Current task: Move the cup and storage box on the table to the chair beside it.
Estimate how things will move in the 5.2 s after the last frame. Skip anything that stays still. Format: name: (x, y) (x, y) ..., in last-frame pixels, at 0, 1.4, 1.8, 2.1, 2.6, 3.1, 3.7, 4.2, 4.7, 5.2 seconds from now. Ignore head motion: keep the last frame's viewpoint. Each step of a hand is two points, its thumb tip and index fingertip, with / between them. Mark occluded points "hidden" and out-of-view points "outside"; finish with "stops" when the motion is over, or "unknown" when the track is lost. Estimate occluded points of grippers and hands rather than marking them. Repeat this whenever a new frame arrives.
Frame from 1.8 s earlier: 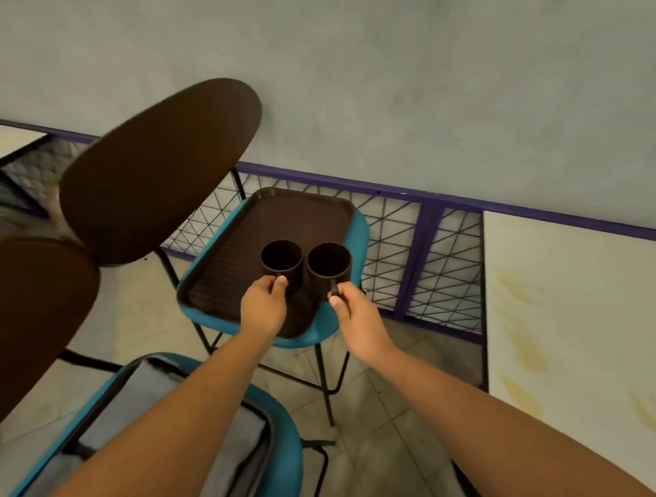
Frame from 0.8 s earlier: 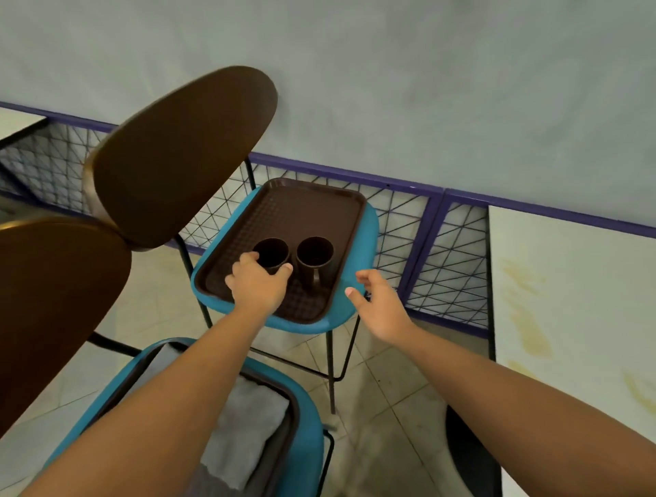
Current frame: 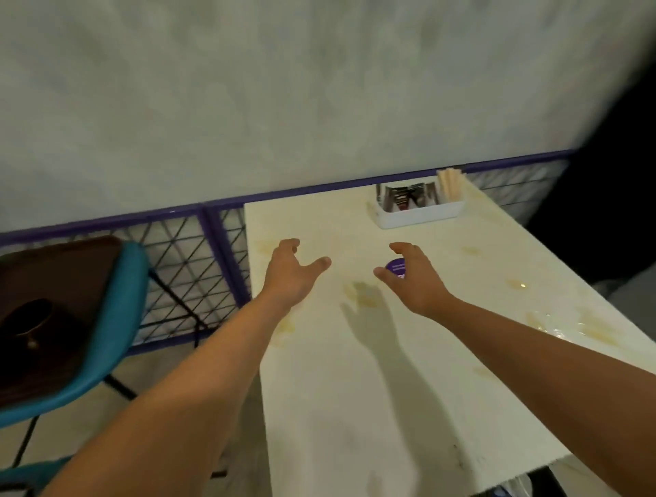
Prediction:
white storage box with sachets and stirrers: (418, 205) (417, 212) (405, 208) (367, 216) (236, 238) (127, 239) (55, 280) (68, 287) (65, 264) (65, 264)
left hand: (329, 253)/(296, 238) (420, 207)/(381, 199) (408, 205)/(364, 193) (363, 222)/(307, 204) (196, 259)/(120, 241) (45, 247)/outside outside outside outside outside
right hand: (376, 268)/(390, 246) (445, 209)/(459, 193) (439, 204)/(467, 185) (407, 215)/(444, 191) (268, 237)/(315, 198) (123, 232)/(174, 203) (45, 264)/(85, 240) (59, 271)/(92, 249) (54, 269)/(72, 241) (38, 353)/(49, 315)

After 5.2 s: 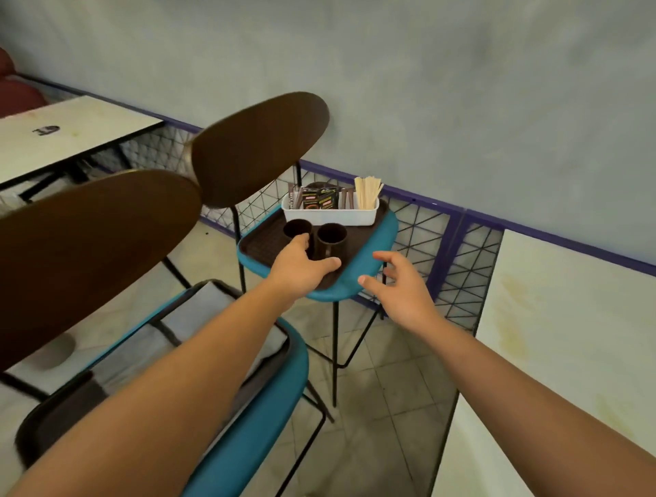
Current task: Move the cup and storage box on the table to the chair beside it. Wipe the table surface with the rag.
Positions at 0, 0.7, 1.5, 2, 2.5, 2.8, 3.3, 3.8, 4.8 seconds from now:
gray rag: (270, 345) (245, 341) (234, 351) (345, 418) outside outside outside outside outside
left hand: (340, 259)/(307, 232) (246, 378)/(236, 318) (248, 378)/(236, 315) (337, 438)/(367, 382) outside/(502, 458) outside outside outside outside
right hand: (361, 275)/(372, 252) (253, 345)/(270, 325) (239, 337)/(243, 339) (359, 409)/(352, 405) outside outside outside outside outside

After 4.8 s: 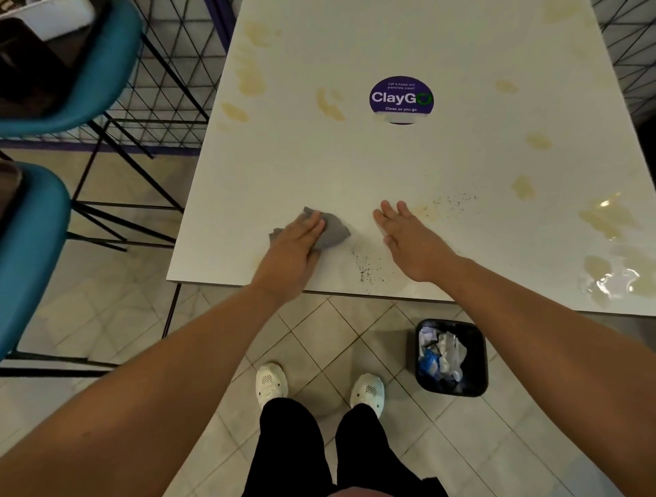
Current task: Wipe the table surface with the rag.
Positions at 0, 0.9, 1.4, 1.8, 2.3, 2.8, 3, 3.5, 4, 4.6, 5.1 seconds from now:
gray rag: (313, 232) (347, 182) (328, 227) (354, 231) (354, 232) (371, 230) (362, 212) (381, 234) (411, 279) (428, 169) (478, 274)
left hand: (318, 247)/(321, 220) (352, 203)/(359, 181) (332, 182)/(356, 168) (333, 204)/(352, 181) (332, 195)/(358, 173) (330, 195)/(358, 173) (332, 195)/(359, 173) (331, 194)/(358, 171) (334, 191)/(361, 171) (389, 156)/(413, 144) (407, 170)/(431, 154)
right hand: (391, 234)/(380, 207) (397, 227)/(394, 200) (348, 203)/(368, 189) (322, 215)/(356, 203) (326, 207)/(370, 216) (356, 224)/(378, 222) (339, 202)/(370, 204) (360, 230)/(382, 227) (390, 279)/(420, 274) (402, 160)/(432, 157) (461, 267)/(485, 275)

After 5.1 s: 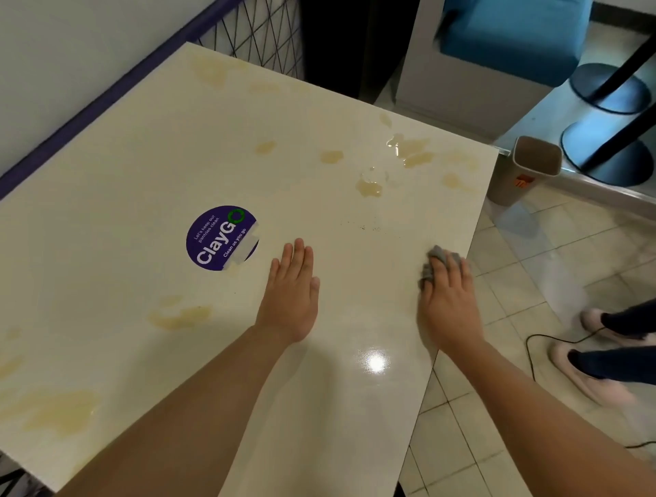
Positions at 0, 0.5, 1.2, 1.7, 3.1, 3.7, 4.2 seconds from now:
gray rag: (439, 265) (410, 261) (340, 253) (436, 240) (395, 258) (465, 215) (468, 209)
left hand: (311, 273)/(305, 243) (312, 275)/(304, 243) (307, 272)/(302, 243) (302, 272)/(299, 241) (365, 270)/(349, 242) (399, 276)/(363, 258) (401, 276)/(364, 256)
right hand: (431, 277)/(436, 258) (395, 274)/(402, 257) (313, 270)/(313, 239) (427, 250)/(434, 234) (383, 274)/(382, 245) (462, 236)/(452, 212) (462, 222)/(455, 200)

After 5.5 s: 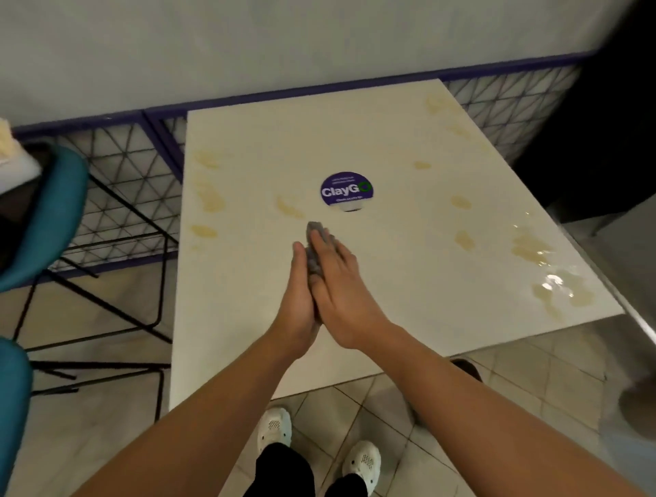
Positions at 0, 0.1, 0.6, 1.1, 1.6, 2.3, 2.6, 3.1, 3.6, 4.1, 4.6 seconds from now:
gray rag: (316, 246) (281, 245) (205, 212) (210, 223) (219, 230) (216, 233) (207, 248) (217, 261) (211, 269) (240, 290) (278, 322)
left hand: (306, 245)/(331, 232) (279, 239)/(303, 228) (209, 217)/(200, 196) (221, 230)/(211, 211) (234, 238)/(225, 218) (231, 238)/(220, 220) (209, 257)/(203, 237) (226, 271)/(221, 248) (228, 273)/(209, 255) (258, 293)/(240, 275) (298, 329)/(282, 303)
right hand: (315, 266)/(316, 226) (280, 266)/(282, 220) (238, 228)/(241, 203) (249, 243)/(252, 217) (249, 243)/(252, 217) (250, 244)/(252, 218) (257, 237)/(259, 214) (290, 261)/(290, 240) (294, 263)/(291, 241) stops

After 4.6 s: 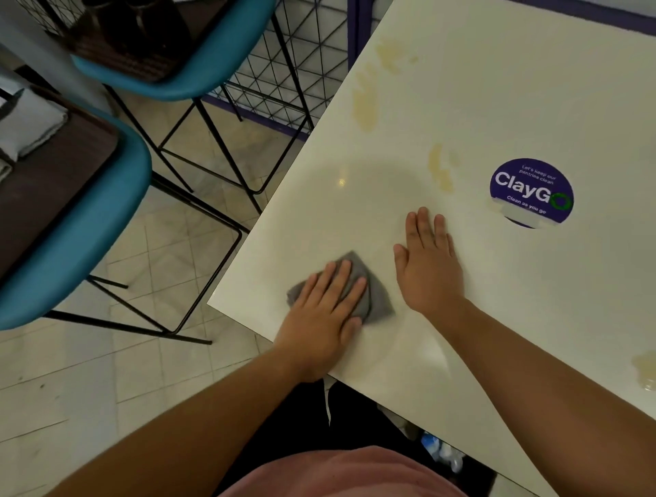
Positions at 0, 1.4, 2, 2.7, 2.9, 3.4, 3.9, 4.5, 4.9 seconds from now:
gray rag: (344, 291) (337, 245) (349, 198) (405, 143) (430, 157) (438, 166) (439, 165) (458, 134) (443, 157)
left hand: (358, 314)/(361, 275) (347, 263)/(352, 228) (343, 218)/(367, 199) (398, 159)/(425, 145) (418, 173)/(450, 163) (418, 178)/(453, 179) (416, 175)/(452, 178) (442, 146)/(479, 143) (422, 167)/(453, 170)
right hand: (401, 244)/(416, 212) (401, 244)/(416, 212) (412, 226)/(448, 209) (419, 212)/(460, 213) (439, 207)/(479, 213) (437, 208)/(478, 217) (438, 205)/(479, 217) (436, 209)/(478, 219) (439, 217)/(482, 237)

